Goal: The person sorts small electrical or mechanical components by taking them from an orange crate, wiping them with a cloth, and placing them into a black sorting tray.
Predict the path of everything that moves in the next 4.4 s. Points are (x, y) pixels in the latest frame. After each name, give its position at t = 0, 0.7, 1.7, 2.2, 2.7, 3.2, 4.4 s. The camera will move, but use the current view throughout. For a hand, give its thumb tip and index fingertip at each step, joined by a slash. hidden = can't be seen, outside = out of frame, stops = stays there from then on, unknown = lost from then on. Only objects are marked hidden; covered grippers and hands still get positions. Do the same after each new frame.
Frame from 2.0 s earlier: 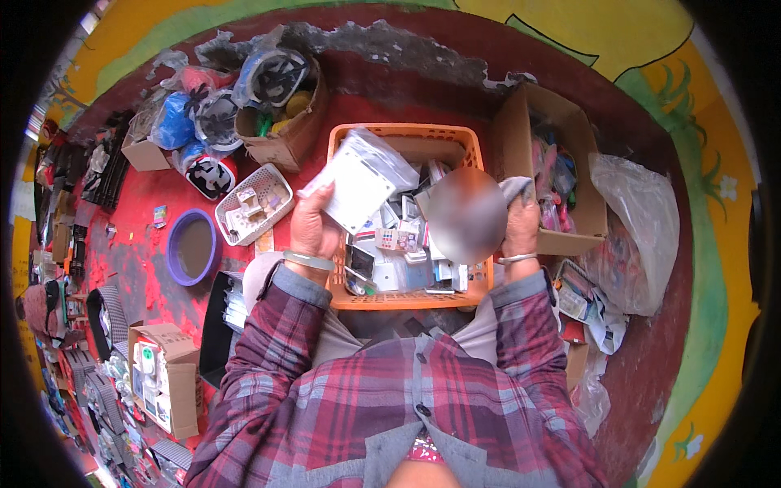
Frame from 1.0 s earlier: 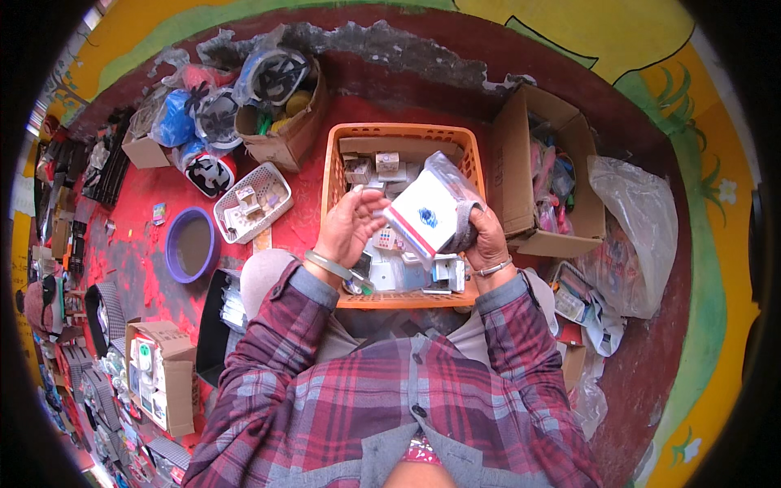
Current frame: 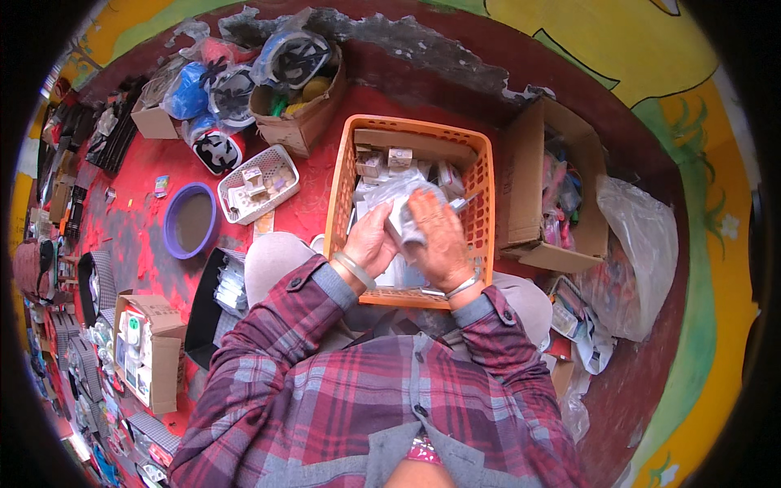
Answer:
clear plastic packet with white card and blue item: (400, 205) (425, 202) (212, 335) (226, 305) stops
gray wiping cloth: (410, 226) (420, 250) (451, 257) (460, 258) (468, 255) (521, 251) (515, 244)
left hand: (387, 200)/(405, 197) (403, 211)/(413, 196) (230, 330)/(229, 332) (241, 312)/(237, 308) (209, 300)/(207, 301) (341, 163)/(347, 157) (408, 208)/(417, 208)
right hand: (408, 240)/(415, 200) (451, 216)/(442, 200) (464, 224)/(454, 227) (465, 229)/(458, 232) (512, 234)/(483, 219) (512, 242)/(529, 231) (498, 222)/(504, 213)

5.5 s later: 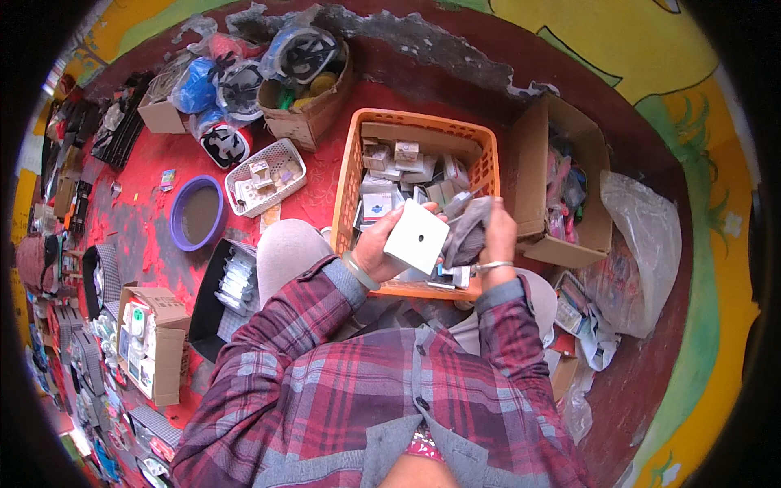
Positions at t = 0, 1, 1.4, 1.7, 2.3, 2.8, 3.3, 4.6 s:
gray wiping cloth: (466, 231) (415, 208) (403, 236) (412, 229) (404, 233) (449, 221) (465, 216) (422, 243)
small white square box with dark logo and window: (417, 237) (409, 247) (410, 227) (405, 234) (406, 221) (409, 230) (400, 217) (402, 219)
left hand: (401, 203)/(436, 206) (398, 210)/(420, 207) (402, 206)/(426, 204) (405, 209)/(429, 207) (393, 196)/(422, 195) (391, 195)/(422, 197) (383, 214)/(415, 188) (399, 205)/(407, 195)
right hand: (496, 200)/(482, 209) (424, 229)/(418, 211) (416, 242)/(416, 228) (417, 234)/(421, 224) (408, 244)/(411, 231) (459, 210)/(460, 203) (510, 199)/(488, 181) (431, 219)/(426, 209)

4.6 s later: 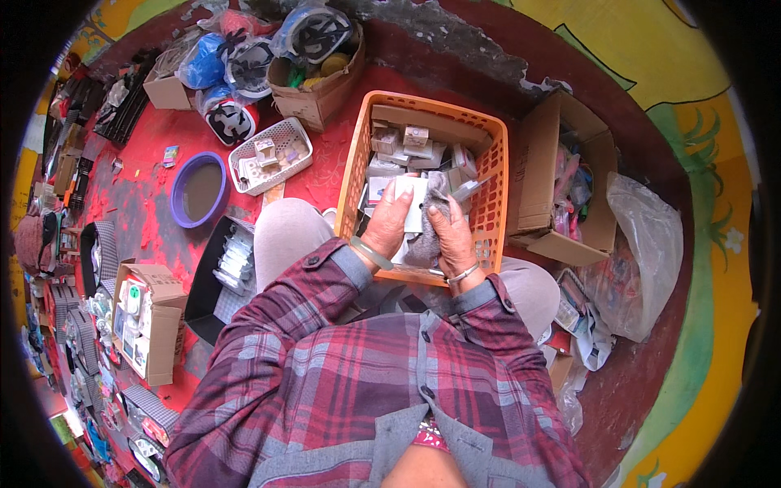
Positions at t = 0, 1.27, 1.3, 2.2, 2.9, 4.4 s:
gray wiping cloth: (428, 228) (444, 209) (437, 214) (434, 172) (477, 190) (432, 178)
small white square box with dark logo and window: (410, 203) (413, 180) (419, 184) (419, 208) (419, 204) (415, 212)
left hand: (407, 188)/(416, 178) (402, 189)/(405, 178) (408, 195)/(410, 183) (428, 215)/(438, 208) (399, 180)/(426, 181) (390, 178)/(419, 184)
right hand: (439, 205)/(434, 194) (476, 190)/(454, 186) (468, 191)/(447, 187) (434, 208)/(436, 187) (500, 181)/(486, 167) (442, 197)/(437, 181)

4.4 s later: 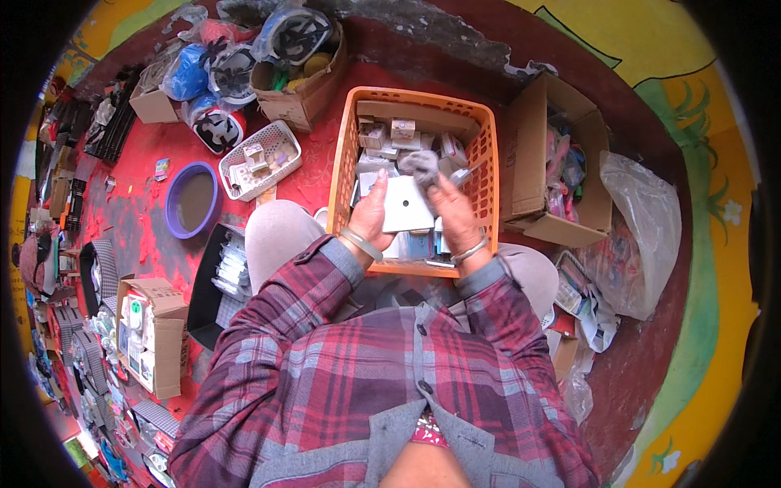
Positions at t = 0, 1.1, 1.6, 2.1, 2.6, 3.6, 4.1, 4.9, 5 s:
gray wiping cloth: (421, 168) (437, 187) (461, 186) (427, 206) (441, 229) (451, 241) (448, 241) (435, 242) (434, 242)
small white square box with dark logo and window: (406, 204) (407, 184) (387, 194) (364, 187) (182, 285) (220, 292) (223, 300) (220, 304) (217, 298)
left hand: (379, 172)/(408, 176) (381, 169)/(401, 161) (346, 159)/(409, 158) (333, 152)/(380, 151) (191, 272)/(195, 263) (239, 293)/(234, 297) (241, 292)/(240, 304) (239, 307)/(235, 314) (242, 303)/(236, 308)
right hand: (433, 186)/(427, 171) (425, 204)/(431, 183) (494, 183)/(486, 158) (444, 207)/(437, 192) (453, 214)/(446, 204) (460, 228)/(455, 220) (456, 226)/(452, 219) (444, 227)/(440, 219) (444, 227)/(439, 219)

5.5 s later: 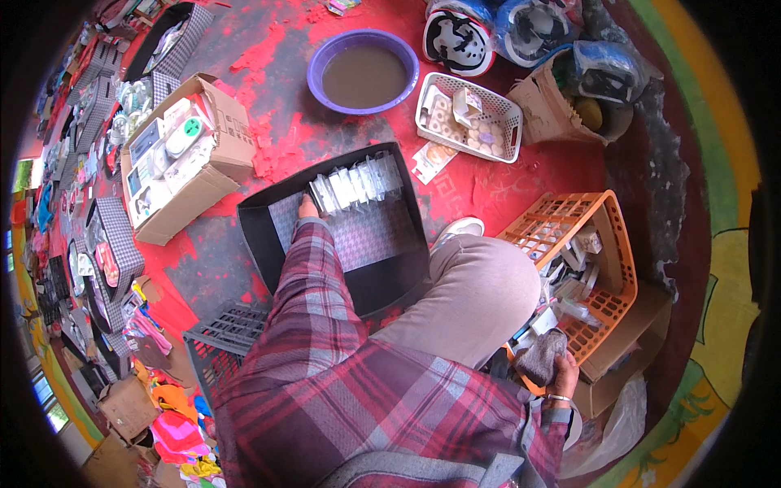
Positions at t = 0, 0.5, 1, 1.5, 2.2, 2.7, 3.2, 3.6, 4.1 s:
gray wiping cloth: (541, 355) (538, 359) (570, 374) (623, 376) (612, 400) (613, 388) (628, 393) (645, 354) (621, 335)
small white square box with dark logo and window: (315, 198) (330, 180) (330, 180) hidden hidden hidden hidden hidden hidden
white square box with small logo: hidden hidden hidden hidden hidden hidden (632, 358) (626, 343) (608, 349)
left hand: (306, 190)/(313, 192) (314, 179)/(318, 185) (329, 134)/(326, 132) (586, 292)/(584, 275) (484, 281)/(475, 248) (512, 287)/(496, 265) (627, 367)/(640, 344) (642, 328)/(642, 332) (623, 330)/(626, 334)
right hand: (556, 359)/(556, 348) (554, 362)/(555, 351) (587, 385)/(588, 368) (630, 399)/(635, 381) (625, 416)/(630, 399) (629, 398)/(631, 383) (639, 411)/(647, 388) (610, 376)/(634, 359) (625, 342)/(627, 327)

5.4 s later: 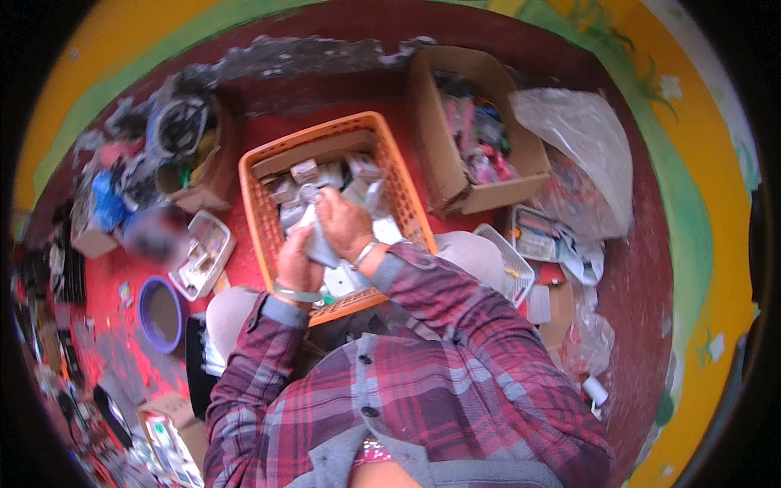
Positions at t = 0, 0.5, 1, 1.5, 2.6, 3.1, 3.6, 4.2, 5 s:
gray wiping cloth: (315, 198) (348, 187) (369, 189) (341, 202) (367, 225) (395, 250) (413, 252) (407, 258) (403, 230)
white square box with small logo: (315, 235) (323, 206) (282, 208) (319, 225) (237, 213) (207, 393) hidden hidden hidden
left hand: (308, 226)/(319, 208) (305, 221)/(306, 192) (268, 201)/(282, 187) (296, 211)/(325, 195) (220, 232)/(226, 216) (205, 399)/(203, 394) (250, 325)/(251, 327) stops
right hand: (319, 202)/(322, 196) (336, 183)/(337, 194) (385, 143)/(365, 158) (342, 179)/(328, 191) (376, 179)/(360, 188) (392, 212)/(380, 220) (408, 219)/(399, 228) (404, 225)/(397, 232) (404, 183)/(386, 182)

